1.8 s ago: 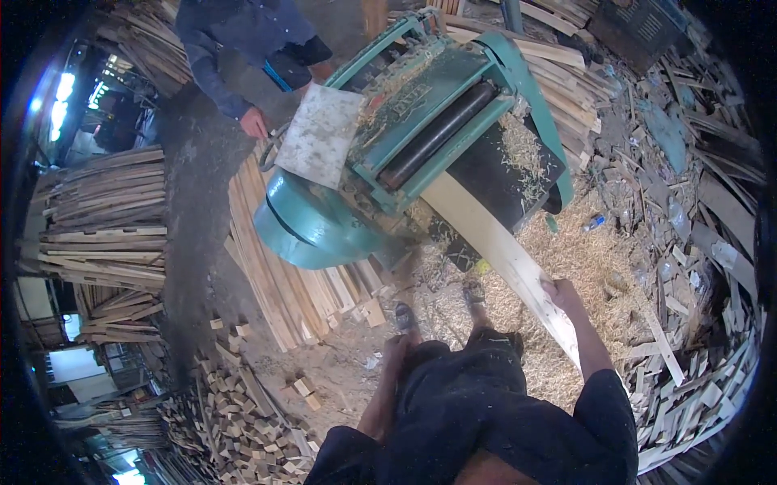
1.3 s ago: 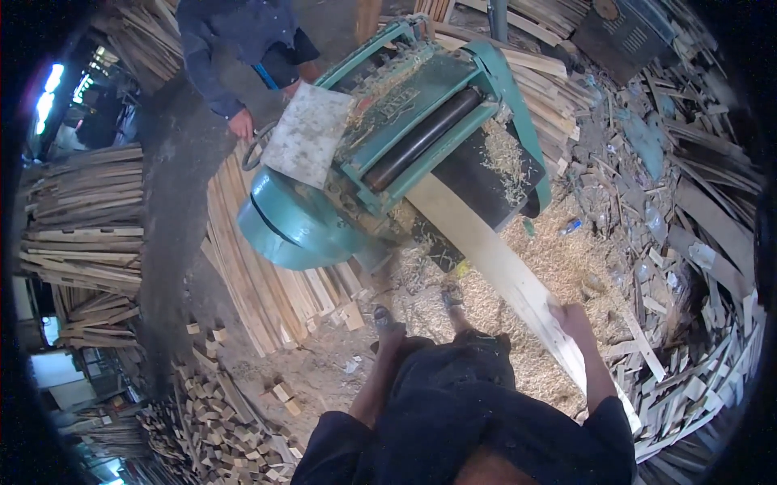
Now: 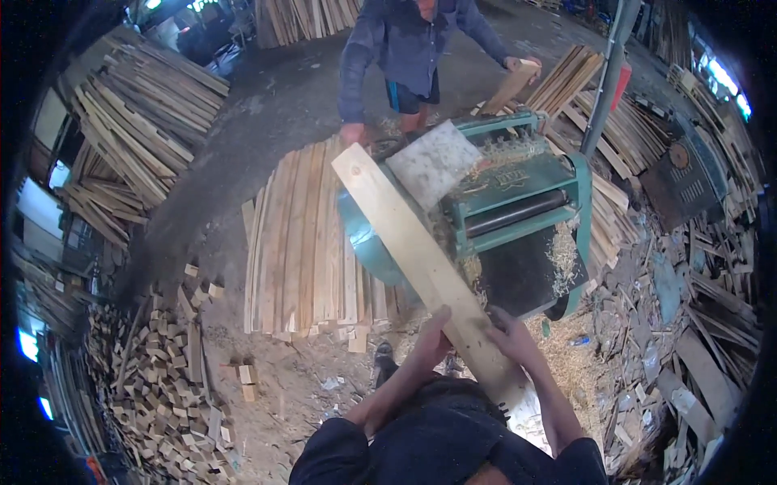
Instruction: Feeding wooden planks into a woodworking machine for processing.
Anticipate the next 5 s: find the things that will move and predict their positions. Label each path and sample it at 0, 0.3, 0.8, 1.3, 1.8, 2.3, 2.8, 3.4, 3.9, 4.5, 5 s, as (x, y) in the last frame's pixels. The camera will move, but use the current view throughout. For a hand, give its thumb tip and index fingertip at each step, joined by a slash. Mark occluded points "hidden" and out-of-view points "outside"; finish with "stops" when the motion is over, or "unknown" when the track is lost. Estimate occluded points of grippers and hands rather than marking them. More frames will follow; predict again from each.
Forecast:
long pale wooden plank: (439, 281) (440, 274) (406, 303) (408, 272) (429, 210) (433, 75) stops
left hand: (450, 310)/(466, 305) (432, 290)/(449, 288) (371, 284)/(394, 285) (351, 252)/(360, 243) (324, 172)/(336, 174) (359, 350)/(352, 350) (374, 333)/(374, 338) (403, 345)/(401, 344) (400, 341)/(398, 347) (408, 345)/(406, 352) (407, 346)/(403, 353)
right hand: (490, 328)/(493, 317) (524, 380)/(524, 385) (529, 423)/(532, 403) (510, 402)/(524, 392) (494, 321)/(493, 289) (512, 275)/(509, 265) (489, 401)/(492, 411) (495, 372)/(492, 379) (491, 383)/(490, 385) stops

